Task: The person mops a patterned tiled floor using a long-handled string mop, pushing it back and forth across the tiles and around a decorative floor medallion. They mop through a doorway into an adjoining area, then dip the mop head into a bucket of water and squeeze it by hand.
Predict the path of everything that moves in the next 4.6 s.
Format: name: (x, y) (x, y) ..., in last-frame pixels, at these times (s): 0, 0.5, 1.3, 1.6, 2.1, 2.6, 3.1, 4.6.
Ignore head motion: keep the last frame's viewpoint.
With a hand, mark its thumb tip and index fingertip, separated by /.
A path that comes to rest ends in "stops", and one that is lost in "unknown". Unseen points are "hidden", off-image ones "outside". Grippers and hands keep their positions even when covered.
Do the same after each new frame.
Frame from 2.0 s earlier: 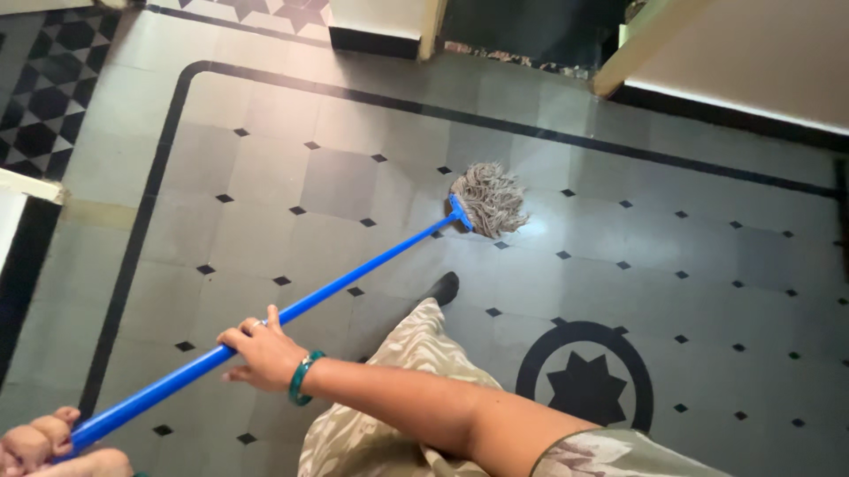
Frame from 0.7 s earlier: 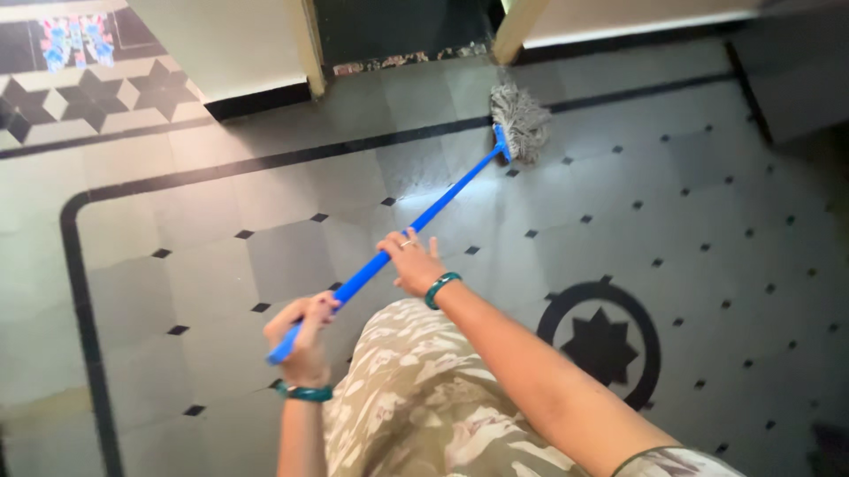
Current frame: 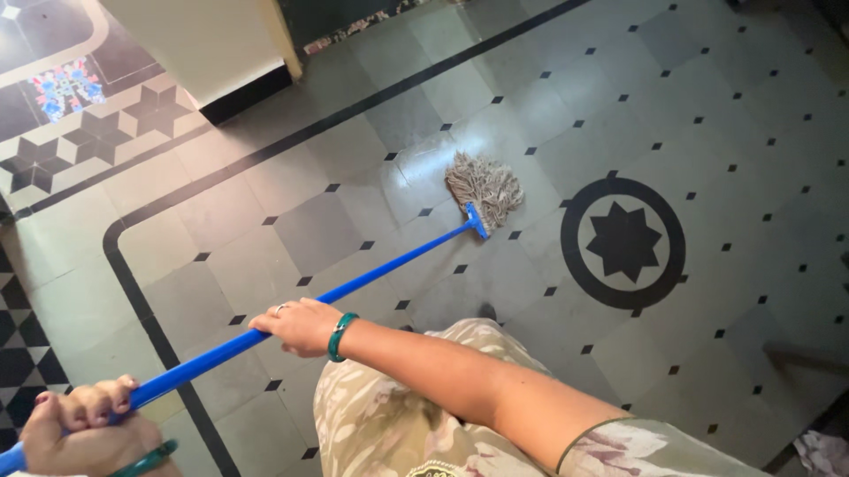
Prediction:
blue-handled string mop: (352, 286) (422, 254) (658, 461) outside outside (503, 404) (288, 371) (302, 306)
left hand: (46, 408)/(81, 433) (212, 266)/(222, 291) (601, 344)/(600, 349) outside outside (329, 469)/outside outside outside
right hand: (286, 350)/(253, 326) (356, 278)/(354, 260) (595, 411)/(603, 401) outside (593, 471)/(594, 468) (437, 380)/(426, 377) (253, 422)/(243, 428) (332, 341)/(333, 347)

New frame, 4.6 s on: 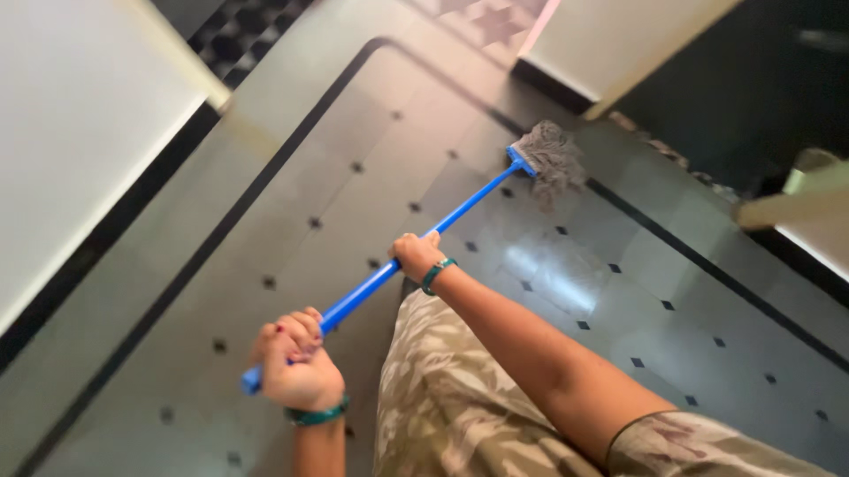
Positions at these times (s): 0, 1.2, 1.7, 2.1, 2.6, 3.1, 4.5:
blue-handled string mop: (440, 227) (390, 304) (442, 187) (334, 314) (280, 461) (327, 326) (293, 264)
left hand: (282, 337)/(285, 362) (315, 450)/(330, 459) (410, 264)/(416, 267) outside outside outside (119, 470)/outside
right hand: (400, 265)/(395, 268) (353, 402)/(341, 383) (407, 251)/(417, 246) (274, 413)/(266, 399) outside (312, 442)/(297, 438) (251, 375)/(237, 367)

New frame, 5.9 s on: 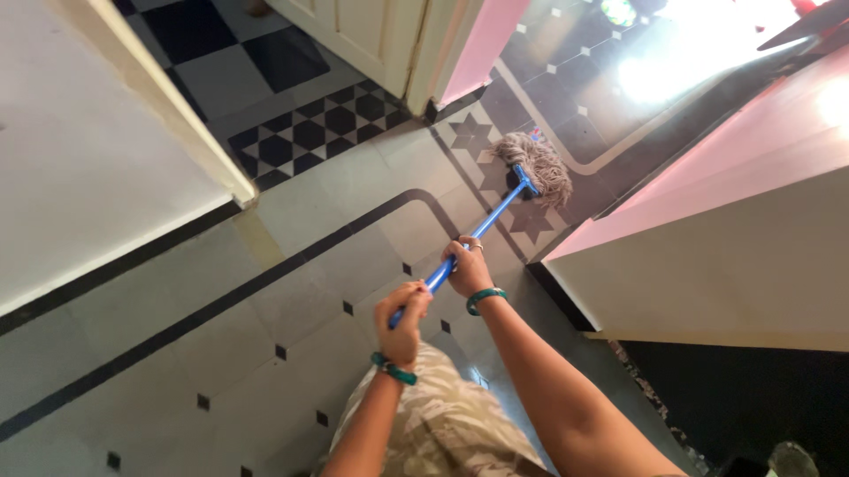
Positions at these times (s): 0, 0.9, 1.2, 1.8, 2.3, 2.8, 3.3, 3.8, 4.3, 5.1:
blue-handled string mop: (479, 232) outside outside (314, 274) (309, 311) outside outside (139, 422) (96, 418) outside
left hand: (420, 292)/(423, 295) outside outside (211, 396)/(233, 399) (195, 470)/outside outside outside outside outside outside
right hand: (442, 267)/(444, 256) outside outside (312, 311)/(310, 303) (306, 353)/(297, 335) outside outside (176, 459)/(166, 447) (135, 475)/(121, 457) outside

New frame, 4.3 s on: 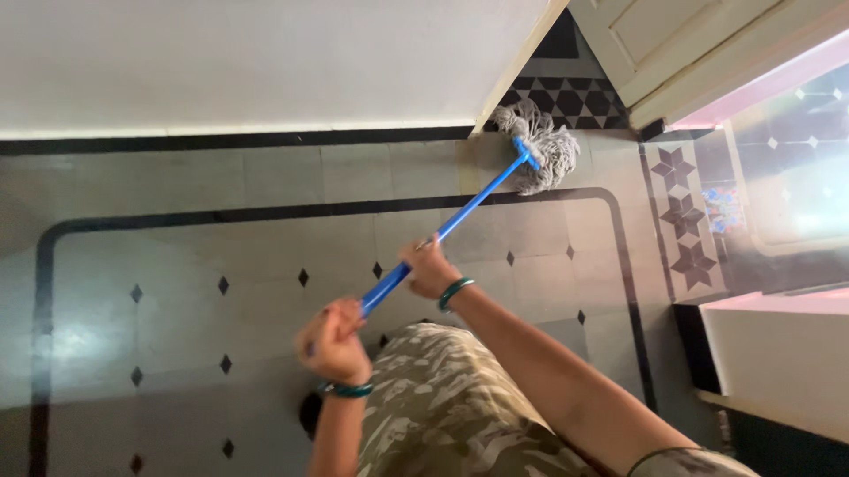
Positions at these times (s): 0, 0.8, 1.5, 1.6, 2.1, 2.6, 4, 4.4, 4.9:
blue-handled string mop: (454, 220) (191, 341) (424, 264) (475, 263) (480, 271) (230, 281) (618, 406) (552, 393) (335, 333)
left hand: (326, 307)/(347, 326) outside (252, 251)/(261, 270) (348, 263)/(351, 274) (346, 262)/(345, 274) outside (539, 371)/(531, 382) (451, 333)/(444, 343) (100, 163)/(74, 187)
right hand: (406, 281)/(404, 263) (54, 393)/(38, 375) (376, 279)/(368, 263) (428, 281)/(424, 263) (421, 287)/(423, 261) (103, 247)/(138, 236) (557, 388)/(563, 377) (479, 362)/(495, 353) (259, 291)/(269, 271)

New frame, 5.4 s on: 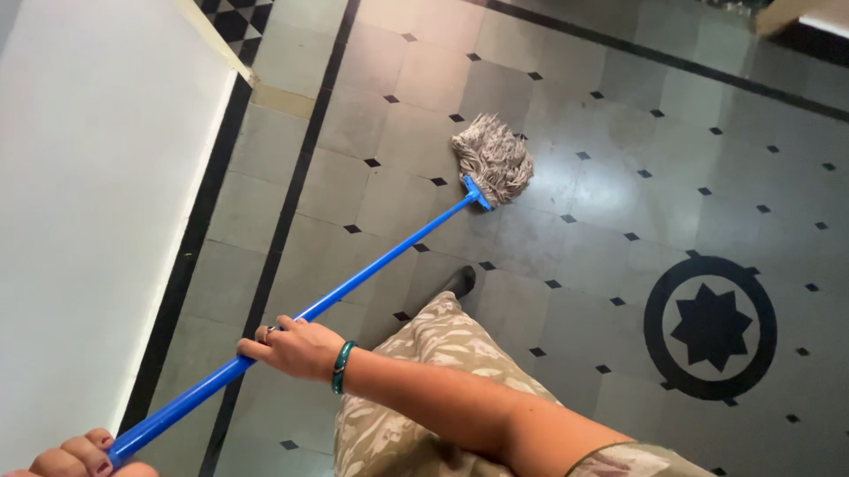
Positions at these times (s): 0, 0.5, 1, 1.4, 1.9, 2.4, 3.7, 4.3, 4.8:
blue-handled string mop: (338, 293) (462, 166) (547, 88) (576, 119) (655, 205) (689, 243) outside (535, 103) (653, 208)
left hand: (59, 443)/(76, 469) (272, 230)/(286, 256) (387, 58)/(388, 85) outside/(414, 8) (653, 42)/(644, 60) (734, 122)/(701, 124) outside outside outside
right hand: (267, 354)/(247, 347) (422, 199)/(417, 194) (494, 128)/(493, 111) (519, 140)/(519, 119) (608, 222)/(624, 206) (655, 256)/(651, 255) (449, 47)/(454, 23) (491, 112)/(499, 101) (599, 212)/(610, 215)

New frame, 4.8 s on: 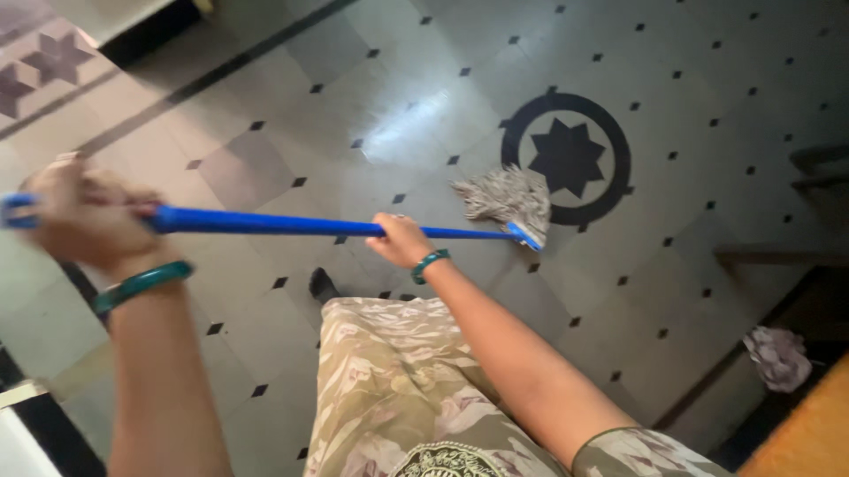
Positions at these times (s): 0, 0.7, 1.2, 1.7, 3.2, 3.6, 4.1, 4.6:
blue-handled string mop: (378, 229) (422, 295) (239, 468) outside outside outside outside outside
left hand: (79, 162)/(101, 184) (257, 354)/(259, 380) outside outside outside (621, 473)/outside outside outside
right hand: (367, 241)/(377, 232) (415, 272)/(422, 276) (245, 443)/(252, 439) outside outside/(505, 473) outside outside outside

